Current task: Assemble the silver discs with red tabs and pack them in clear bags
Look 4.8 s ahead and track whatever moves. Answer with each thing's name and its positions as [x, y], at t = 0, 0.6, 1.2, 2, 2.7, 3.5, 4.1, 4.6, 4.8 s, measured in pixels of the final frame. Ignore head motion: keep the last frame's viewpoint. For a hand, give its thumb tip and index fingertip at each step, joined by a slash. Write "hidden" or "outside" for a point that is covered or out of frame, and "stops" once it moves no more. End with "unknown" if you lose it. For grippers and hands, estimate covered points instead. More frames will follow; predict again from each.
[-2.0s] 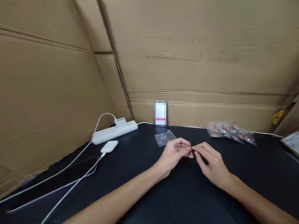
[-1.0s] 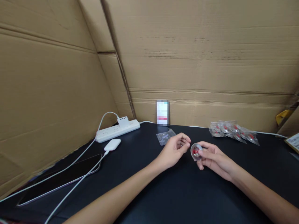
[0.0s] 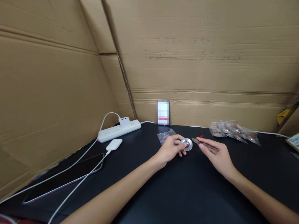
silver disc with red tab: [197, 141] [195, 140] [194, 145] [194, 148] [196, 150] [200, 154] [198, 163] [199, 168] [197, 178]
silver disc with red tab: [187, 144] [191, 145] [192, 145] [193, 148] [195, 150] [199, 154] [197, 163] [197, 168] [196, 177]
left hand: [191, 143]/[188, 144] [191, 142]/[196, 141] [192, 144]/[195, 138] [197, 153]/[199, 144] [199, 154]/[200, 145] [201, 163]/[202, 150] [201, 174]/[200, 168] [199, 175]/[196, 173] [197, 183]/[199, 180]
right hand: [200, 146]/[197, 139] [197, 151]/[194, 141] [198, 148]/[198, 144] [200, 150]/[202, 159] [202, 150]/[203, 154] [205, 151]/[199, 139] [204, 166]/[195, 166] [203, 171]/[194, 175] [201, 181]/[196, 182]

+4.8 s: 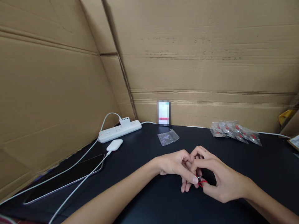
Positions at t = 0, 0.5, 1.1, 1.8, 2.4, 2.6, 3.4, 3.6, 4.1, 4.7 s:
silver disc with red tab: [199, 179] [190, 181] [194, 160] [199, 149] [196, 153] [195, 155] [202, 143] [204, 141] [197, 146] [189, 160]
silver disc with red tab: [198, 179] [188, 181] [192, 161] [199, 149] [196, 153] [195, 155] [202, 143] [204, 141] [197, 146] [189, 160]
clear plastic bag: [168, 138] [168, 138] [168, 138] [168, 138] [171, 135] [172, 135] [192, 146] [192, 144] [192, 147] [193, 158]
left hand: [198, 184]/[200, 181] [191, 180]/[196, 186] [193, 151]/[199, 169] [163, 131]/[158, 133] [165, 134]/[164, 136] [169, 135]/[162, 135] [187, 139]/[188, 141] [187, 137]/[186, 137] [190, 140]/[191, 137] [197, 149]/[201, 148]
right hand: [203, 182]/[197, 183] [196, 186]/[198, 181] [200, 160]/[202, 162] [204, 149]/[205, 149] [201, 153]/[203, 153] [200, 156]/[201, 156] [207, 145]/[207, 146] [209, 141]/[210, 142] [203, 147]/[203, 148] [194, 157]/[192, 157]

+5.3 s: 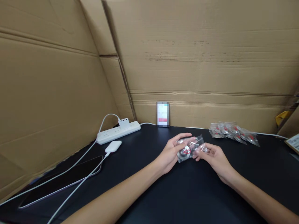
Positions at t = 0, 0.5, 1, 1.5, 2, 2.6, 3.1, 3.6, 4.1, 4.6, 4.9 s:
silver disc with red tab: [185, 151] [197, 158] [194, 162] [196, 164] [198, 167] [196, 168] [196, 168] [193, 168] [193, 155] hidden hidden
silver disc with red tab: [185, 151] [197, 158] [194, 162] [196, 164] [198, 167] [196, 168] [196, 168] [193, 168] [193, 155] hidden hidden
clear plastic bag: [191, 148] [197, 153] [194, 158] [195, 161] [196, 164] [195, 166] [195, 165] [192, 165] [193, 151] [185, 139] [181, 133]
left hand: [189, 141]/[191, 134] [194, 147]/[192, 150] [189, 144]/[192, 144] [191, 147]/[194, 145] [195, 152]/[189, 160] [195, 156]/[191, 163] [191, 155]/[185, 163] [190, 154]/[184, 161] [182, 142]/[184, 144] unknown
right hand: [196, 150]/[197, 153] [203, 144]/[204, 148] [203, 147]/[201, 148] [197, 150]/[197, 153] [195, 155]/[195, 157] [196, 157]/[194, 157] [197, 155]/[196, 157] [196, 155]/[196, 157] [200, 146]/[200, 147] [207, 140]/[205, 137] [209, 140]/[206, 138]

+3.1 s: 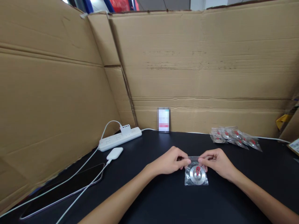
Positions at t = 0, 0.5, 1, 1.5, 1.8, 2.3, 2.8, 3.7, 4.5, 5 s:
silver disc with red tab: [198, 175] [195, 175] [194, 161] hidden hidden hidden hidden [181, 135] stops
silver disc with red tab: [198, 175] [195, 175] [194, 161] hidden hidden hidden hidden hidden hidden hidden
clear plastic bag: [196, 171] [193, 171] [194, 158] [186, 144] [182, 138] [182, 134] stops
clear plastic bag: hidden hidden hidden hidden hidden [219, 136] [213, 141] [202, 149] [198, 150] [196, 150]
silver disc: hidden hidden hidden hidden hidden hidden hidden [203, 153] [193, 151] [191, 149]
silver disc: hidden hidden hidden hidden hidden hidden hidden [203, 153] [193, 151] [191, 149]
left hand: [192, 161]/[186, 170] [191, 160]/[186, 167] [183, 148]/[185, 149] unknown
right hand: [198, 161]/[198, 163] [197, 161]/[197, 163] [201, 151]/[201, 152] [207, 145]/[206, 142] [210, 145]/[207, 143] [215, 145]/[215, 139] [202, 158]/[207, 147] [208, 148]/[207, 145] [205, 154]/[198, 146] [206, 149]/[203, 151]

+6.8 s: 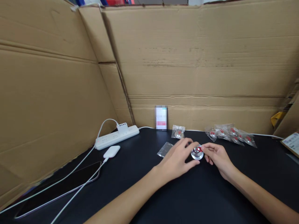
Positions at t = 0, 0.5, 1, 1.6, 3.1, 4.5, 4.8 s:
silver disc: [197, 153] [195, 154] [193, 156] [184, 141] [188, 157] [188, 149] [188, 149]
silver disc: [197, 153] [197, 154] [197, 157] [204, 153] [203, 152] [204, 154] [199, 151]
red ribbon tab: [199, 149] [195, 151] [200, 152] [204, 153] [204, 151] [207, 148] [208, 144]
left hand: [197, 159]/[200, 145] [198, 161]/[199, 154] [197, 162]/[200, 151] [186, 143]/[187, 144] [187, 152]/[188, 153] [204, 179]/[205, 156] [203, 173]/[203, 153]
right hand: [201, 146]/[201, 150] [199, 149]/[199, 150] [196, 153]/[196, 151] [205, 148]/[201, 145] [208, 149]/[205, 154] [206, 142]/[206, 148] [207, 143]/[207, 146]

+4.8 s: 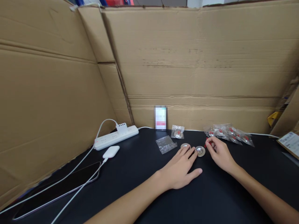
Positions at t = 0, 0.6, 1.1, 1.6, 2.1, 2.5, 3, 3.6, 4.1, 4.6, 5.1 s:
silver disc: [185, 147] [186, 148] [183, 150] [184, 148] [184, 145] [186, 146] [190, 149] [191, 150] [192, 150] [194, 151] [195, 152]
red ribbon tab: [207, 143] [203, 150] [199, 157] [199, 165] [200, 160] [201, 156] [202, 151] [201, 150] [197, 152] [202, 151] [201, 151]
left hand: [202, 171]/[202, 153] [187, 151]/[189, 148] [186, 150]/[185, 147] [183, 146]/[185, 146] [186, 142]/[186, 143] [187, 142]/[188, 142] [191, 147]/[193, 145] [194, 148]/[195, 147] [195, 148]/[196, 147] [196, 148]/[201, 148] [199, 151]/[205, 150]
right hand: [205, 143]/[206, 146] [198, 160]/[195, 165] [199, 158]/[197, 162] [203, 160]/[199, 162] [200, 162]/[199, 167] [200, 149]/[200, 151] [197, 153]/[196, 152] [199, 151]/[195, 149] [196, 152]/[195, 152] [199, 150]/[196, 153] [200, 151]/[197, 154]

